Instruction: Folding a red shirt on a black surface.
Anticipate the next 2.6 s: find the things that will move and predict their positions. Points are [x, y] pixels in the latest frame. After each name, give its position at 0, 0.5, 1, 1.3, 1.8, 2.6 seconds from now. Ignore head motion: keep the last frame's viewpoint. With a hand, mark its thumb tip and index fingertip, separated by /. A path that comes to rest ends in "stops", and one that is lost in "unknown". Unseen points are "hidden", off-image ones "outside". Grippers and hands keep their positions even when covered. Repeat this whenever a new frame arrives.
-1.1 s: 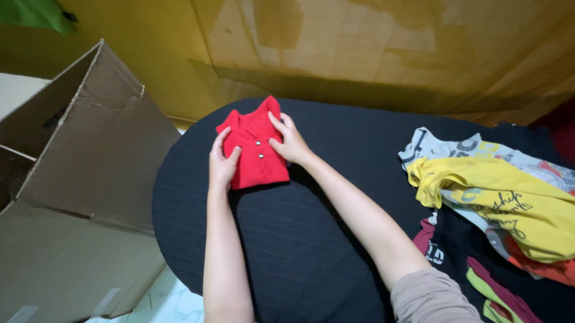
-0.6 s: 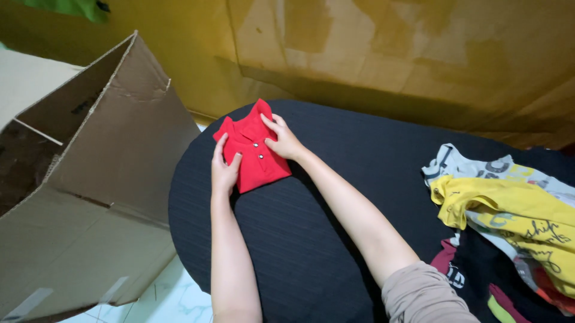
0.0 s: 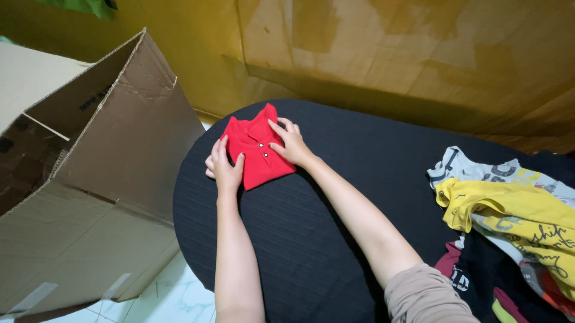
left hand: [242, 156]/[226, 137] [255, 153]/[245, 140] stops
right hand: [270, 145]/[268, 120] [268, 155]/[274, 139] [271, 153]/[281, 138] [273, 159]/[277, 142] [273, 163]/[278, 147] [283, 170]/[285, 154]

